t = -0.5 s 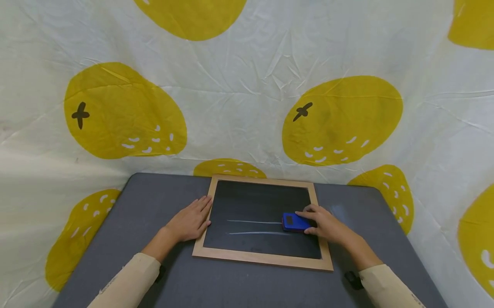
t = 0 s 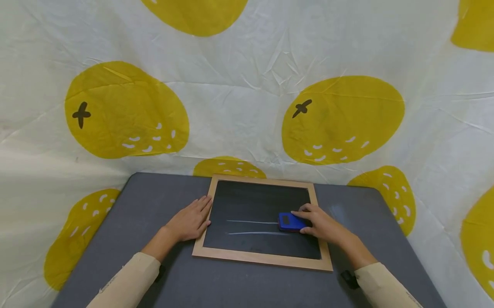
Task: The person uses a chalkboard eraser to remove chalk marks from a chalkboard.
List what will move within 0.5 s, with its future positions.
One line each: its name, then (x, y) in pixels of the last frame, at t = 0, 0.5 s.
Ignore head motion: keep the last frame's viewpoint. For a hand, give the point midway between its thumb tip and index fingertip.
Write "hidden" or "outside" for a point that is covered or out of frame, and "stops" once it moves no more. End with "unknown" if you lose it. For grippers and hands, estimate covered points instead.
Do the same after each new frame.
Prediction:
blue chalkboard eraser: (293, 222) (278, 221)
right hand: (301, 223) (285, 221)

